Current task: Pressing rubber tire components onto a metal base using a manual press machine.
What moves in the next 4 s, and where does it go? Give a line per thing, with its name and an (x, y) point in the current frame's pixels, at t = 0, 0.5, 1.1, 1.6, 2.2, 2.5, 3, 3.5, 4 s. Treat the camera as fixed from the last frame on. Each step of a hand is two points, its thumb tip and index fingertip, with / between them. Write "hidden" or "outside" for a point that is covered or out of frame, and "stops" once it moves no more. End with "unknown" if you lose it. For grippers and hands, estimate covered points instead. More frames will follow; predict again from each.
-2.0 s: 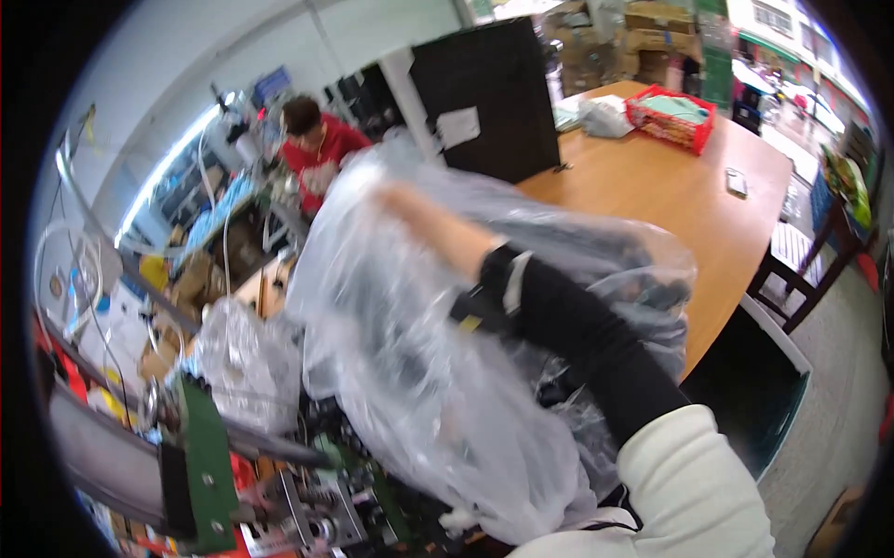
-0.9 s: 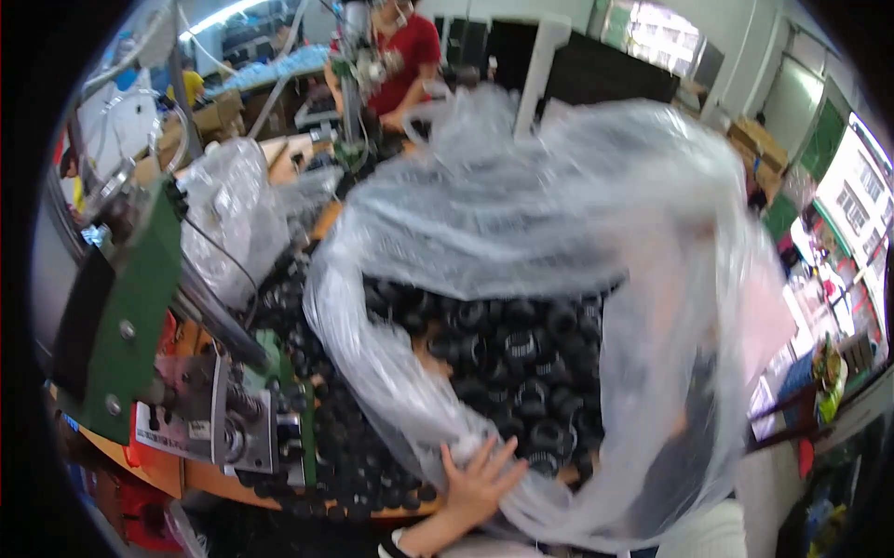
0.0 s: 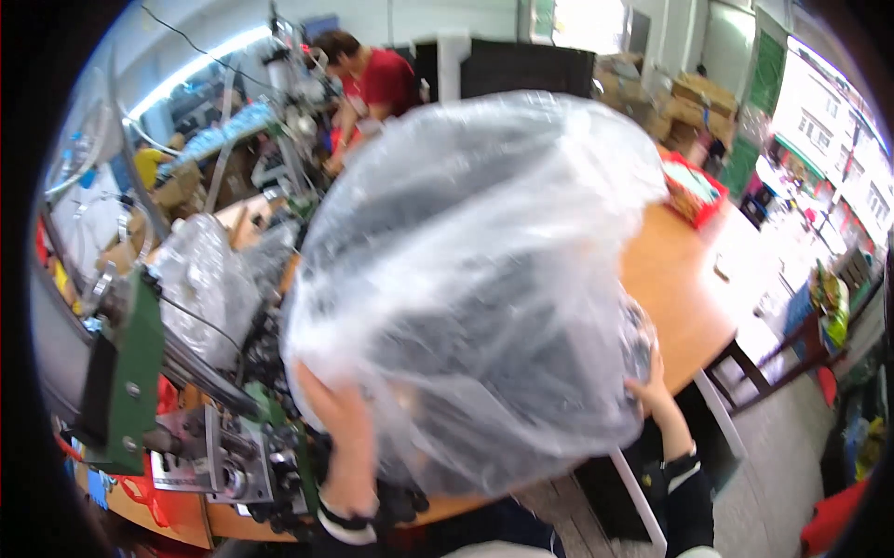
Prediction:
large clear plastic bag of tires: (475, 293) (488, 284) (459, 259) (434, 301) (476, 318) (449, 321) (404, 350) stops
black rubber tire: hidden hidden hidden hidden hidden (340, 480) (286, 531) (238, 483) (245, 534)
black rubber tire: hidden hidden hidden hidden hidden hidden (309, 516) (304, 485) (279, 482)
left hand: (351, 379)/(308, 356) (532, 474)/(523, 429) (524, 450)/(478, 415) (515, 442)/(482, 396) (431, 477)/(415, 459) (389, 487)/(358, 466) (317, 520)/(266, 518) (254, 487)/(211, 466) (251, 521)/(229, 520)
right hand: (623, 378)/(653, 343) (551, 308)/(582, 270) (509, 229)/(518, 221) (634, 227)/(642, 205) (576, 305)/(582, 298) (584, 316)/(582, 297) (313, 536)/(289, 495) (305, 505)/(290, 460) (288, 495)/(266, 456)

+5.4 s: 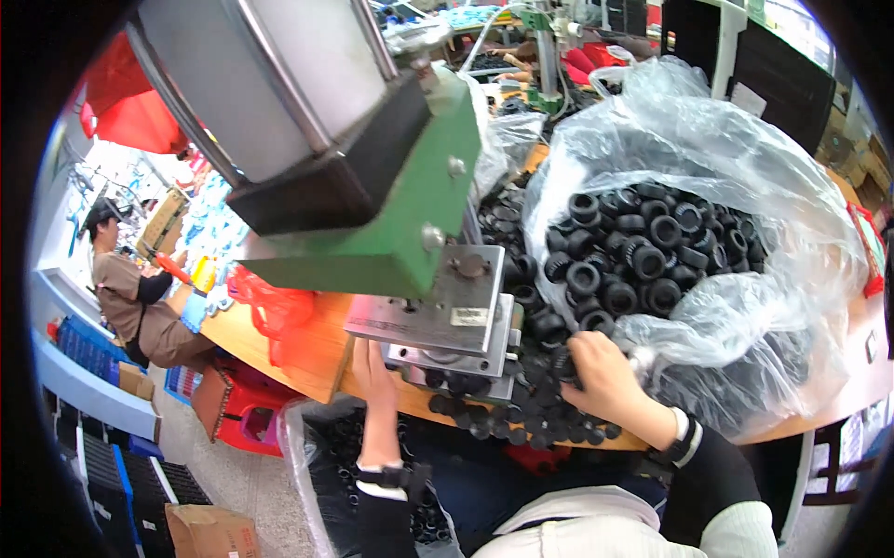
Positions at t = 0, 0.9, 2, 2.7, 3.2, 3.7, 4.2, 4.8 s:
black rubber tire: (566, 365) hidden hidden (359, 380) hidden hidden hidden hidden
black rubber tire: hidden hidden (589, 367) hidden hidden hidden (413, 346) hidden
black rubber tire: hidden hidden hidden hidden (541, 337) (555, 342) (511, 359) (442, 353)
left hand: (373, 343)/(371, 329) (363, 414)/(320, 388) (381, 352)/(377, 335) (381, 390)/(356, 360) (387, 361)/(392, 343) (385, 352)/(383, 330) (443, 333)/(421, 316) (376, 355)/(367, 338)
right hand: (568, 379)/(566, 343) (456, 370)/(458, 329) (572, 385)/(592, 345) (444, 371)/(446, 329) (546, 365)/(540, 324) (557, 365)/(556, 318) (510, 390)/(521, 329) (469, 363)/(471, 319)

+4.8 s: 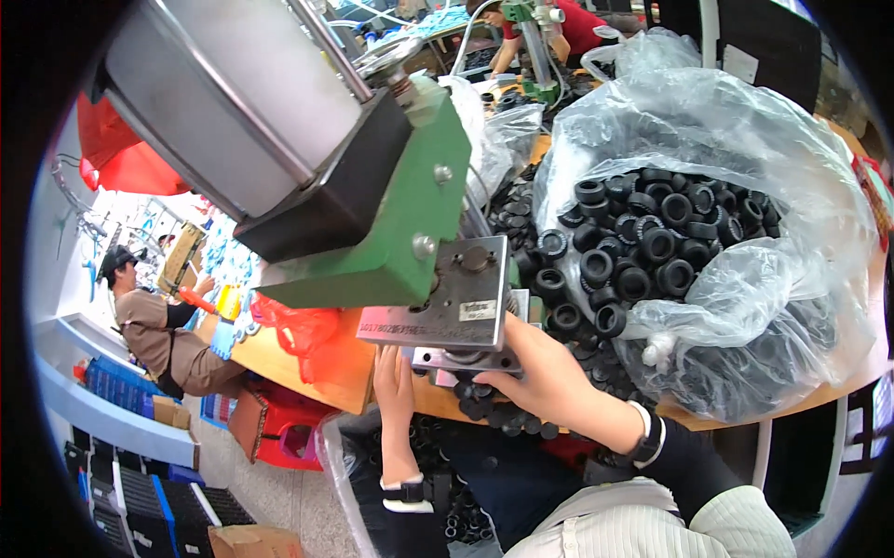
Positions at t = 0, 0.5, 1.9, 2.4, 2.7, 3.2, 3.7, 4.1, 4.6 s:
black rubber tire: hidden (561, 284) hidden hidden hidden (425, 376) hidden hidden hidden
black rubber tire: hidden hidden (564, 239) (581, 253) (592, 262) (492, 349) (473, 353) (459, 355) (442, 358)
black rubber tire: hidden hidden hidden hidden (563, 249) (563, 249) (563, 249) (589, 282) (621, 326)
left hand: (407, 362)/(397, 346) (420, 350)/(412, 337) (401, 353)/(398, 343) (415, 341)/(410, 330) (430, 350)/(401, 324) (440, 374)/(412, 359) (408, 362)/(398, 346) (419, 337)/(411, 324) (462, 330)/(429, 315)
right hand: (494, 363)/(492, 319) (567, 330)/(549, 305) (527, 313)/(528, 282) (547, 272)/(545, 246) (585, 296)/(599, 238) (490, 377)/(498, 320) (526, 327)/(525, 294) (564, 271)/(552, 247) (606, 362)/(623, 296)

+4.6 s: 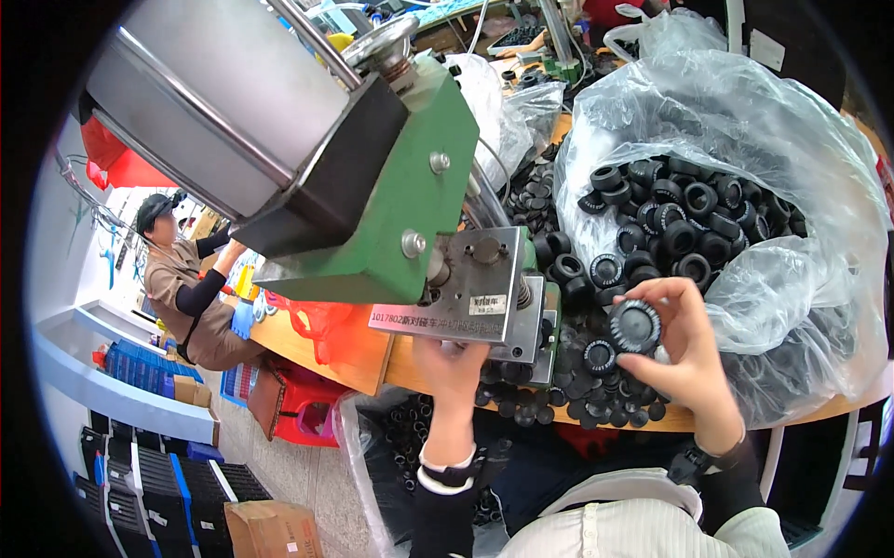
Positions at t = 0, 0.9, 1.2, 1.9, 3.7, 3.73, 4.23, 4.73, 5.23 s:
black rubber tire: hidden hidden (561, 269) (626, 309) hidden hidden (460, 340) (418, 399) (393, 434)
black rubber tire: hidden hidden hidden hidden (661, 297) (663, 309) (539, 337) (503, 336) hidden
left hand: (475, 318)/(442, 302) (415, 348)/(405, 332) (441, 326)/(434, 314) (458, 336)/(423, 306) (423, 337)/(418, 315) (426, 334)/(420, 310) (482, 325)/(456, 308) (472, 341)/(457, 308) (405, 437)/(375, 422)
right hand: (618, 361)/(640, 292) (517, 337)/(518, 300) (567, 286)/(567, 259) (616, 347)/(624, 274) (646, 325)/(668, 271) (654, 340)/(679, 280) (543, 367)/(555, 308) (509, 362)/(507, 305) (482, 350)/(478, 317)

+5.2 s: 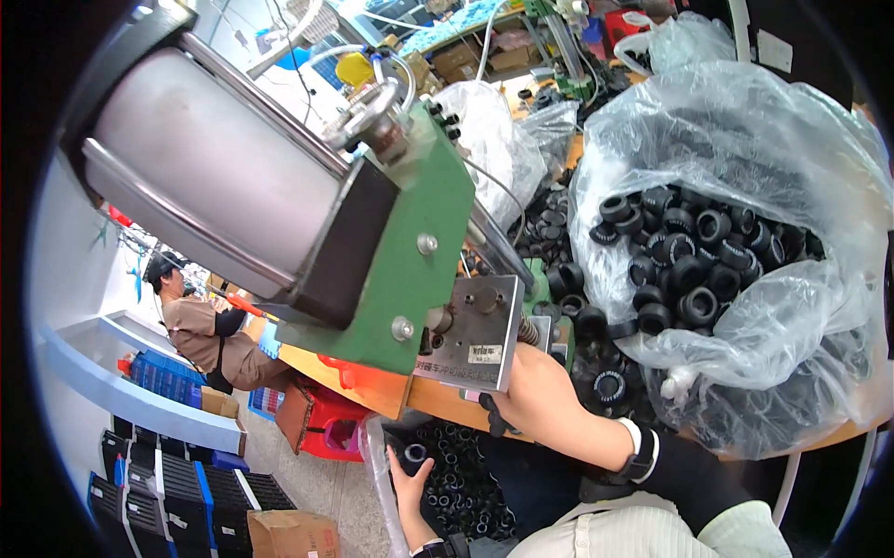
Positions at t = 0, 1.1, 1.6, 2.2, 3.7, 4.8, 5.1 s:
black rubber tire: hidden hidden (611, 342) (534, 390) hidden hidden hidden
black rubber tire: hidden hidden hidden hidden (645, 328) (485, 381) hidden
left hand: (425, 458)/(396, 443) (456, 347)/(451, 337) (427, 374)/(406, 350) (490, 368)/(465, 356) (461, 383)/(425, 358) (442, 389)/(426, 374) (460, 355)/(460, 342)
right hand: (493, 384)/(489, 355) (564, 301)/(554, 272) (599, 392)/(596, 315) (536, 419)/(533, 361) (639, 361)/(652, 305) (499, 394)/(494, 360) (591, 333)/(587, 300)

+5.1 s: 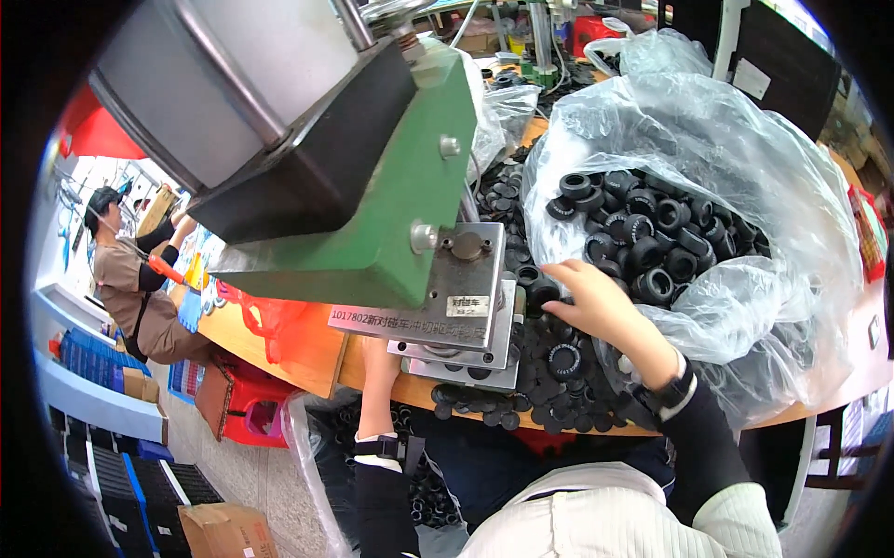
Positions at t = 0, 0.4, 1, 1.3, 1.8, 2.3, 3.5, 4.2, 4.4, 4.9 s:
black rubber tire: hidden (579, 276) (612, 343) hidden hidden hidden (358, 439) hidden hidden hidden
black rubber tire: (564, 360) (564, 360) (564, 360) (564, 360) (564, 360) (564, 360) (564, 360) (563, 362) (562, 363) (609, 373)
left hand: (398, 327)/(398, 313) (393, 333)/(388, 316) (459, 310)/(434, 297) (412, 379)/(375, 363) (382, 340)/(376, 324) (396, 314)/(388, 307) (372, 426)/(342, 421) (412, 339)/(410, 324) (388, 333)/(384, 317) (445, 311)/(405, 288)
right hand: (550, 305)/(548, 272) (574, 274)/(577, 258) (602, 377)/(618, 305) (469, 373)/(470, 314) (515, 354)/(514, 308) (587, 331)/(560, 311) (455, 365)/(458, 317) (571, 373)/(549, 341) (567, 386)/(554, 345) (600, 402)/(619, 345)

